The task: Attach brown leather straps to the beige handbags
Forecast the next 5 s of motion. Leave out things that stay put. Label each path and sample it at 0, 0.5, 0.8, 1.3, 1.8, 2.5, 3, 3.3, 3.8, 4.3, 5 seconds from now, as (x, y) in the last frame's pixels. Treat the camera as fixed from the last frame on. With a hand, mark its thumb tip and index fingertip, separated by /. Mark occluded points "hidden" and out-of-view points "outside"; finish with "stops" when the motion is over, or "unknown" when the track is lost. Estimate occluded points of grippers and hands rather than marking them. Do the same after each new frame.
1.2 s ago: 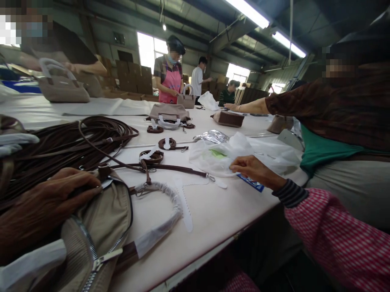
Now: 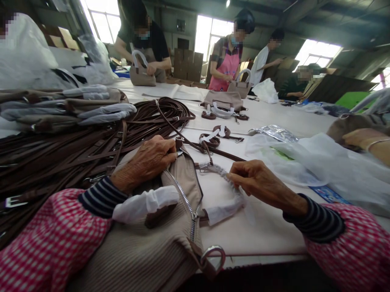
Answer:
beige handbag with white-wrapped handles: (158, 227) (160, 221) (156, 225) (159, 228) (158, 228) (161, 225) (161, 225) (161, 223) (161, 218) (161, 217) (164, 216)
coiled brown leather strap: (209, 140) (209, 140) (210, 146) (211, 149) (210, 148) (210, 147) (212, 145) (212, 144) (209, 145) (208, 141) (210, 144)
left hand: (176, 154)/(172, 157) (175, 153)/(171, 157) (173, 152)/(170, 158) (173, 152)/(171, 157) (173, 152)/(170, 157) (170, 156)/(176, 158) (168, 159)/(171, 162) (173, 155)/(170, 160) (181, 155)/(178, 161) (179, 153)/(185, 142) (180, 156)/(182, 158)
right hand: (228, 176)/(237, 187) (215, 170)/(210, 164) (209, 163)/(209, 165) (192, 167)/(192, 173) (193, 166)/(192, 170) (192, 166)/(191, 167) (187, 162)/(186, 165) (192, 162)/(186, 161) (198, 145)/(201, 148) (185, 146)/(190, 152) (177, 152)/(185, 157)

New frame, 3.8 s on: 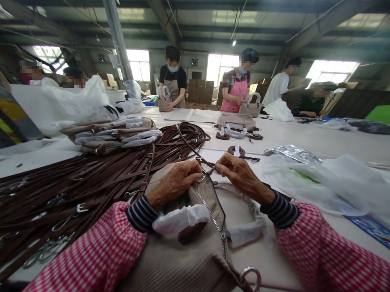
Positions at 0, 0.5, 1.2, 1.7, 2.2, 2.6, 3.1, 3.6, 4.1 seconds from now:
beige handbag with white-wrapped handles: (186, 235) (186, 234) (188, 234) (188, 236) (185, 234) (190, 223) (178, 235) (169, 247) (171, 245)
coiled brown leather strap: (225, 165) (225, 162) (226, 165) (227, 165) (228, 165) (232, 162) (225, 167) (201, 194) (190, 183)
left hand: (202, 175)/(200, 180) (201, 174)/(205, 163) (201, 176)/(203, 178) (201, 174)/(202, 178) (199, 174)/(198, 180) (197, 171)/(202, 173) (188, 186)/(184, 195) (181, 184)/(186, 191) (181, 185)/(182, 193)
right hand: (217, 166)/(219, 169) (207, 168)/(210, 172) (200, 172)/(206, 177) (202, 171)/(204, 175) (198, 173)/(205, 178) (211, 172)/(213, 176) (233, 168)/(233, 167) (204, 219)/(198, 211) (198, 207)/(185, 197)

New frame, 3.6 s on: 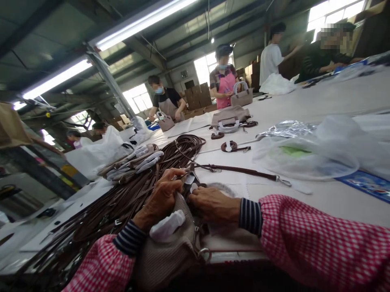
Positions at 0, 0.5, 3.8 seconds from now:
coiled brown leather strap: (194, 193) (184, 187) hidden
left hand: (174, 189)/(178, 194) (174, 190)/(175, 195) (158, 178)/(160, 182)
right hand: (198, 212)/(193, 206) (192, 204)/(180, 199) unknown

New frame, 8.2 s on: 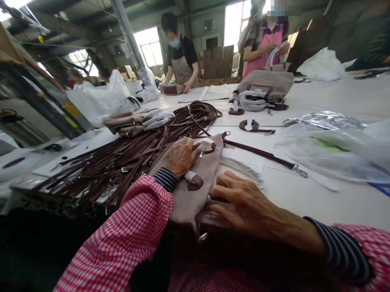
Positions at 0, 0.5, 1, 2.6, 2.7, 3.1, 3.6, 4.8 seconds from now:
beige handbag with white-wrapped handles: (192, 182) (193, 183) (194, 178) (194, 183) (198, 184) (198, 184) (198, 175) (194, 186)
left hand: (198, 150)/(191, 147) (198, 149)/(201, 142) (193, 151)/(191, 152) (206, 161)/(210, 153) (208, 163)/(212, 155) (206, 161)/(210, 151) (204, 158)/(206, 149) (221, 161)/(231, 169)
right hand: (213, 200)/(212, 199) (215, 196)/(213, 198) (226, 151)/(229, 154) (215, 178)/(231, 176) (222, 172)/(236, 176) (235, 214)/(232, 203) (232, 216)/(236, 214) (189, 189)/(190, 183)

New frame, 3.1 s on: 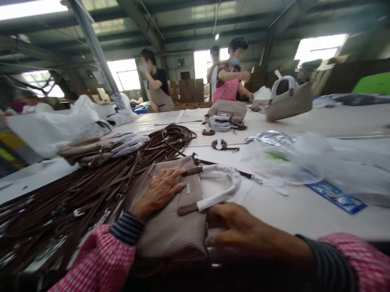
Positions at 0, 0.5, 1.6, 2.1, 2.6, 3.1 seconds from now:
beige handbag with white-wrapped handles: (171, 213) (171, 201) (167, 215) (166, 214) (167, 217) (169, 205)
left hand: (180, 184)/(184, 174) (178, 181)/(180, 171) (192, 183)/(203, 190) (188, 186)/(193, 191) (189, 186)/(194, 190) (172, 179)/(175, 183)
right hand: (207, 238)/(205, 227) (206, 242)/(209, 238) (162, 221)/(163, 213) (211, 187)/(206, 181) (217, 168)/(214, 171) (222, 169)/(220, 172)

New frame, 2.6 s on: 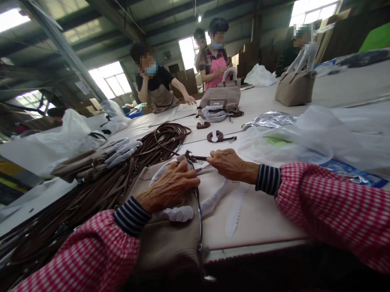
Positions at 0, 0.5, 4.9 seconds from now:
beige handbag with white-wrapped handles: (168, 223) (167, 211) (174, 187)
left hand: (187, 187)/(193, 191) (166, 184)/(172, 186) (177, 177)/(176, 178)
right hand: (216, 163)/(214, 166) (221, 163)/(219, 166) (182, 170)/(184, 173)

